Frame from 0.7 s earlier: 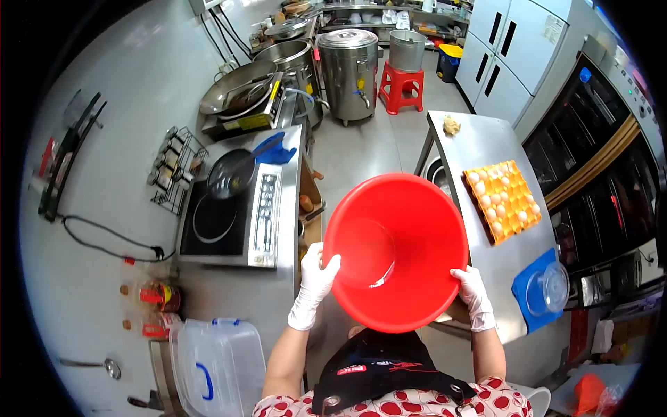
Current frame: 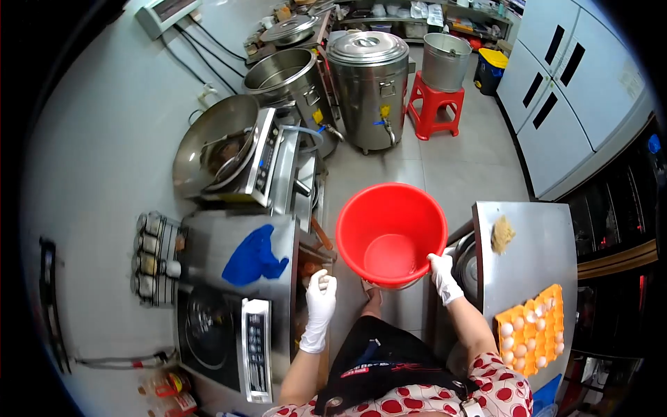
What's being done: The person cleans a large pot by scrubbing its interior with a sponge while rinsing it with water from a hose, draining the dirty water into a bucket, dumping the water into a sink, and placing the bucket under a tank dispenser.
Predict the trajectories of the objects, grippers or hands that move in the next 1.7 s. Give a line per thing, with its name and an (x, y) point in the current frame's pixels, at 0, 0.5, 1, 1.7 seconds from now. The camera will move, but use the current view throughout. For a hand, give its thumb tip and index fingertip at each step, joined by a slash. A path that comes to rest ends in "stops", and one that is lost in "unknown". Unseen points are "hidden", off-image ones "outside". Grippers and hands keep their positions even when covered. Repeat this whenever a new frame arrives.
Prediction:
red plastic bucket: (391, 235) (401, 177) (388, 162) (382, 141)
left hand: (333, 278)/(326, 270) (335, 188)/(335, 188) (353, 176)/(352, 178) (352, 182)/(351, 186)
right hand: (430, 256)/(429, 255) (420, 192)/(422, 194) (401, 181)/(403, 183) (382, 123)/(380, 125)

